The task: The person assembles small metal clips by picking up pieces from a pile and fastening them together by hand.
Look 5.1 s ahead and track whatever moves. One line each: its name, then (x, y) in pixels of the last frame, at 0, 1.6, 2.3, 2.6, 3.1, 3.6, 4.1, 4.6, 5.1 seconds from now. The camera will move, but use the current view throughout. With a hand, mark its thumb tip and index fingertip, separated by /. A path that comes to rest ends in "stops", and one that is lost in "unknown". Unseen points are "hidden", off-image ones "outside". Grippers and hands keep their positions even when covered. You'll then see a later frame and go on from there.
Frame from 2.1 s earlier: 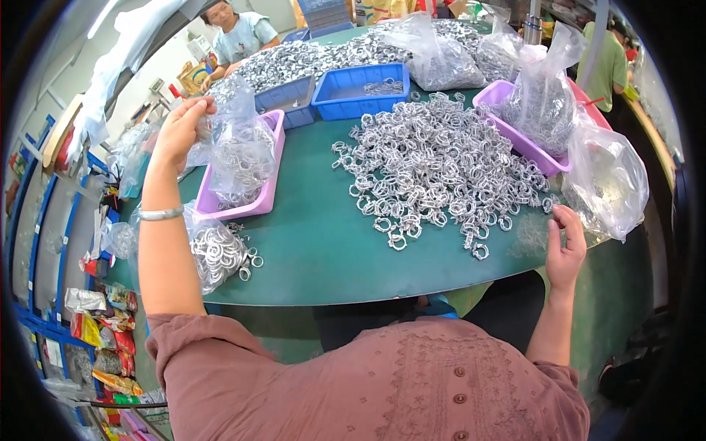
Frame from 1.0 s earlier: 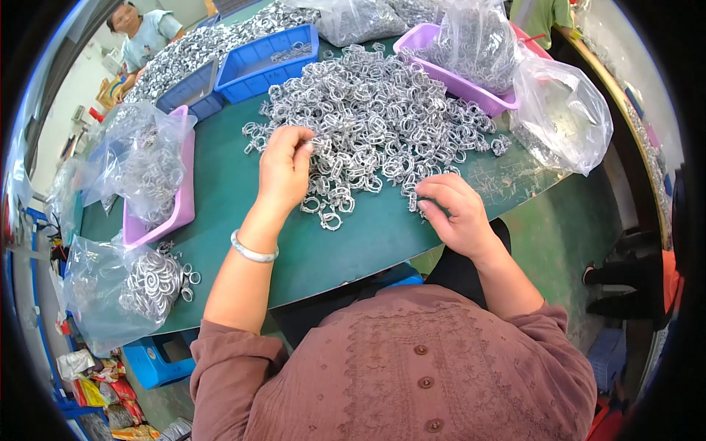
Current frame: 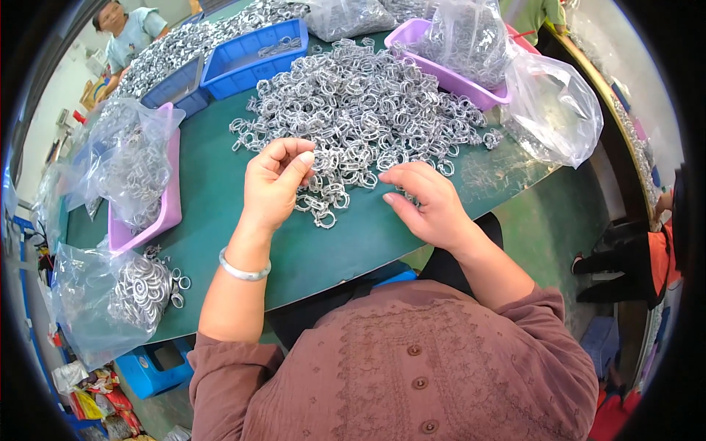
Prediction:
silver metal ring clip: (407, 197) (377, 185) (390, 197) (399, 183) (385, 195) (379, 195) stops
silver metal ring clip: (324, 218) (361, 191) (370, 205) (375, 219) (364, 221) stops
left hand: (311, 155)/(314, 148) (361, 203)/(360, 180) (369, 217)/(364, 200) (371, 231)/(372, 210) (369, 210)/(373, 200) (361, 200)/(367, 197) (360, 199)/(366, 193) (364, 205)/(369, 186) (366, 209)/(368, 176)
right hand: (392, 197)/(388, 181) (386, 195)/(379, 171) (396, 206)/(390, 185) (404, 194)/(394, 170) (396, 203)/(384, 179) (393, 207)/(381, 180) (393, 199)/(381, 185) (391, 206)/(384, 191) (392, 207)/(389, 182)

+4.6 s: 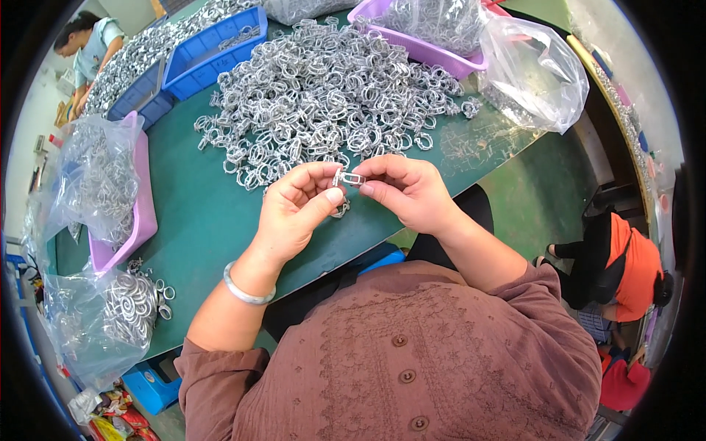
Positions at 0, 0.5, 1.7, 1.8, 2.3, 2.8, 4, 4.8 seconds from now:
silver metal ring clip: (349, 179) (351, 180) (309, 172) (302, 169) (310, 196) (319, 224) (320, 216) hidden
silver metal ring clip: (339, 208) (339, 208) (339, 208) (339, 208) (350, 204) (350, 203) (349, 183) (350, 180)
left hand: (336, 191)/(339, 169) (339, 195)/(338, 159) (312, 182)/(322, 147) (306, 185)/(315, 145) (328, 179)/(336, 171) (340, 196)/(349, 185) (334, 187)/(342, 178) (338, 192)/(342, 169)
right hand: (365, 188)/(356, 173) (366, 189)/(360, 163) (365, 195)/(360, 174) (359, 209)/(354, 190) (365, 199)/(359, 191) (363, 192)/(357, 177) (362, 191)/(361, 173) (368, 187)/(367, 170)

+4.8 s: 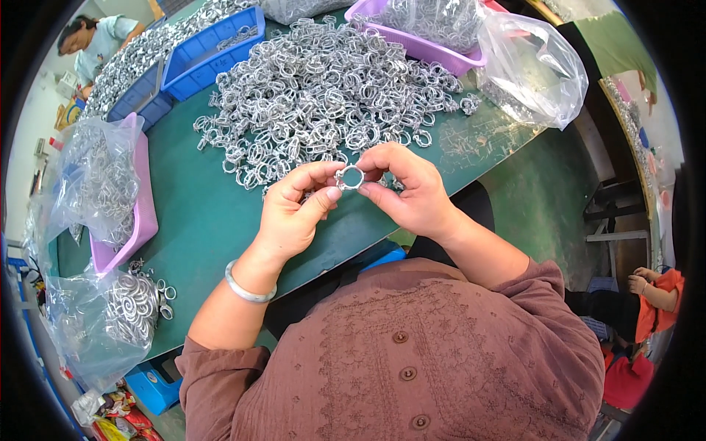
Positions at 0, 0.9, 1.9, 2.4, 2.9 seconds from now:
left hand: (337, 190)/(341, 167) (337, 192)/(341, 170) (329, 191)/(336, 180) (260, 185)/(265, 164) (62, 153)/(64, 137)
right hand: (366, 185)/(365, 168) (365, 188)/(365, 169) (553, 85)/(561, 83) (526, 103)/(530, 89) (525, 137)/(531, 124)

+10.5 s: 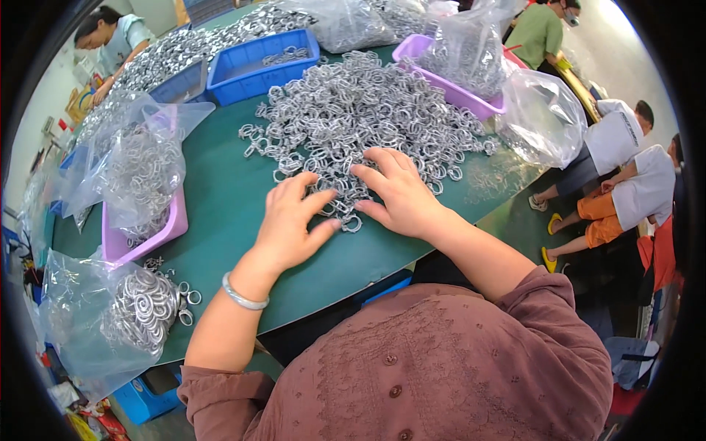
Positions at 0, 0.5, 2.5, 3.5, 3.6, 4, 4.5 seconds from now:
silver metal ring clip: hidden hidden (344, 180) (335, 179) (329, 177) (299, 198) (302, 207)
left hand: (332, 223)/(329, 194) (332, 224)/(320, 203) (337, 191)/(334, 173) (322, 181)/(336, 171) (316, 180)/(333, 170) (289, 176)/(304, 162) (304, 178)/(314, 170)
right hand: (366, 204)/(361, 175) (372, 213)/(367, 191) (360, 188)/(350, 162) (367, 180)/(358, 162) (368, 176)/(360, 160) (364, 177)/(353, 168) (358, 176)/(350, 169)

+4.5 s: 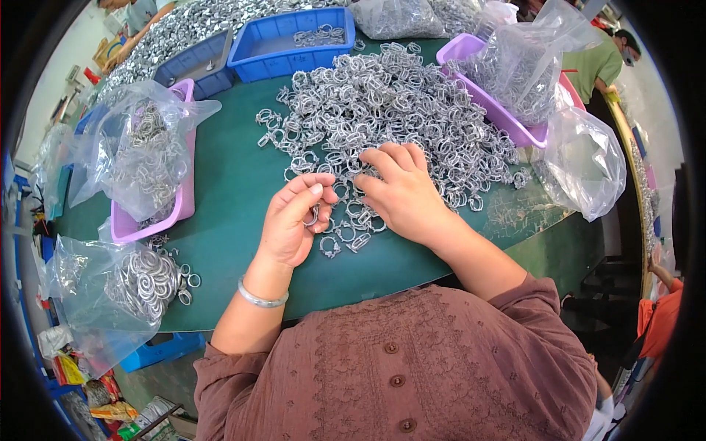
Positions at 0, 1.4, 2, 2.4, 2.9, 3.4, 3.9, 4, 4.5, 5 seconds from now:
left hand: (317, 185)/(329, 178) (351, 210)/(341, 188) (346, 208)/(345, 196) (345, 208)/(345, 196) (342, 206)/(345, 196) (341, 206)/(346, 196) (349, 212)/(347, 191) (352, 215)/(347, 191) (349, 211)/(347, 188) (347, 208)/(349, 187)
right hand: (375, 192)/(368, 183) (361, 204)/(351, 193) (370, 187)/(358, 190) (377, 181)/(359, 191) (379, 183)/(359, 190) unknown

